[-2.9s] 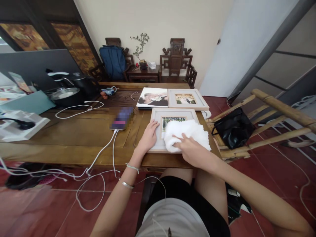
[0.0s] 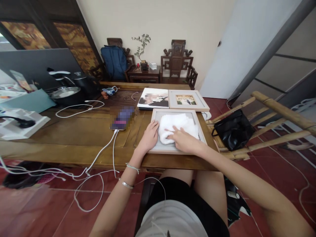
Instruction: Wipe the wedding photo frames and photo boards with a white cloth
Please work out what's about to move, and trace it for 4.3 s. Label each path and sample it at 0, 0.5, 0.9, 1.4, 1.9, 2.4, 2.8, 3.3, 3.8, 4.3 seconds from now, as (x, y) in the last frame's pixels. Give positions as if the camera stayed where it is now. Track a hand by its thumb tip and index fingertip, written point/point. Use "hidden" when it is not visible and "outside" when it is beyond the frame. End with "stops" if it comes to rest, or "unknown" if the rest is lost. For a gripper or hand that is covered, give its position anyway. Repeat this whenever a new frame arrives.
white cloth: (178, 127) (175, 122) (173, 123) (180, 107) (209, 121) (204, 113) (217, 135) (178, 134) (172, 114) (179, 108)
right hand: (179, 140)/(166, 138) (171, 135)/(162, 132) (165, 136)/(160, 134) (175, 117)/(170, 118) (201, 130)/(196, 131) (199, 121)/(193, 122) (211, 149)/(201, 149) (173, 150)/(167, 151) (165, 123)/(160, 122) (175, 118)/(170, 118)

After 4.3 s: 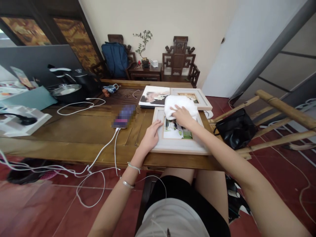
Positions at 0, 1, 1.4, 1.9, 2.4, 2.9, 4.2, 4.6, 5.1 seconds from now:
white cloth: (181, 107) (191, 138) (189, 108) (185, 138) (182, 113) (179, 133) (179, 134) (223, 137) (190, 105)
right hand: (177, 117)/(172, 117) (194, 154)/(179, 151) (188, 120)/(178, 116) (187, 153)/(172, 152) (181, 125)/(170, 123) (178, 148)/(165, 148) (176, 150)/(166, 149) (214, 151)/(204, 149) (190, 117)/(179, 114)

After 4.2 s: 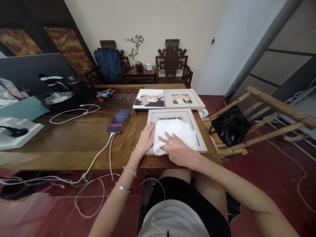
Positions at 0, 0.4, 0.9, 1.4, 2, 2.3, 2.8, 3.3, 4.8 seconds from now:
white cloth: (174, 134) (216, 134) (184, 105) (184, 137) (171, 119) (169, 130) (165, 109) (193, 112) (186, 139)
left hand: (155, 129)/(159, 125) (156, 131)/(159, 126) (156, 131)/(160, 126) (157, 131)/(160, 125) (156, 128)/(155, 118) (154, 128)/(155, 117) (155, 131)/(160, 125) (151, 134)/(160, 125) (154, 135)/(147, 127)
right hand: (172, 150)/(163, 150) (209, 149)/(200, 148) (184, 117)/(174, 114) (185, 152)/(175, 153) (169, 131)/(160, 130) (170, 145)/(159, 148) (162, 117)/(156, 117) (192, 123)/(184, 123) (199, 158)/(180, 159)

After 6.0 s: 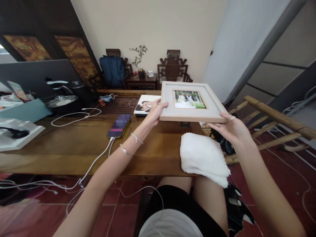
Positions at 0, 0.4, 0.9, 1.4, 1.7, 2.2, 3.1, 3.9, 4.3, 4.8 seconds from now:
white cloth: (203, 157) (203, 157) (203, 157) (203, 157) (203, 157) (203, 157) (203, 157) (203, 157) (203, 157) (206, 150)
wooden frame with green garden wedding photo: (190, 99) (206, 101) (211, 102) (218, 91) (226, 79) (204, 93) (184, 106) (181, 105) stops
wooden frame with golden wedding photo: hidden (174, 106) (178, 106) (180, 99) (181, 93) (160, 132) (159, 143) (155, 142) (153, 138) (155, 138)
left hand: (168, 103)/(167, 98) (175, 114)/(175, 116) (172, 109)/(172, 112) (174, 105)/(174, 103) (155, 100)/(157, 98) (126, 152)/(130, 149) (130, 167)/(130, 166) (123, 167)/(123, 164) (122, 160)/(122, 159) (126, 159)/(127, 156)
right hand: (221, 112)/(216, 108) (233, 118)/(234, 112) (239, 121)/(241, 114) (253, 113)/(254, 102) (264, 105)/(263, 94) unknown

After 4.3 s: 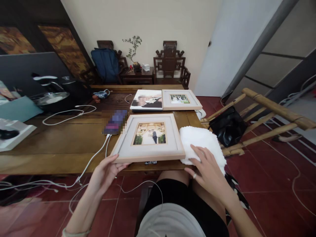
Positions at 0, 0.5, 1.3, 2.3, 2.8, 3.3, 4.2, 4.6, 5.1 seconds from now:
white cloth: (201, 145) (204, 143) (238, 120) (190, 130) (167, 106) (185, 111) (195, 116) (202, 134) (194, 116)
wooden frame with golden wedding photo: (150, 134) (152, 133) (165, 132) (169, 131) stops
left hand: (120, 157)/(119, 155) (124, 155)/(124, 152) (143, 153)/(145, 147) (152, 133)/(156, 124) (150, 132)/(157, 124) (149, 133)/(157, 125) (151, 132)/(157, 125) stops
right hand: (187, 168)/(188, 163) (192, 154)/(192, 153) (234, 113)/(246, 112) (198, 145)/(184, 141) (165, 115)/(158, 115) (182, 117)/(178, 119) (194, 124)/(185, 122) (201, 148)/(189, 144) (192, 124)/(184, 122)

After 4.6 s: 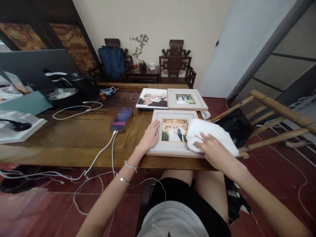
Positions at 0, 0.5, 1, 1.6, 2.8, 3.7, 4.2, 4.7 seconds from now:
white cloth: (211, 136) (201, 117) (208, 133) (193, 116) (191, 109) (191, 116) (193, 134) (187, 117)
right hand: (207, 149)/(194, 145) (198, 125)/(190, 123) (202, 145)/(192, 142) (196, 129)/(182, 122) (190, 120)/(180, 115) (191, 127)/(179, 121) (194, 148)/(179, 145) (186, 128)/(174, 123)

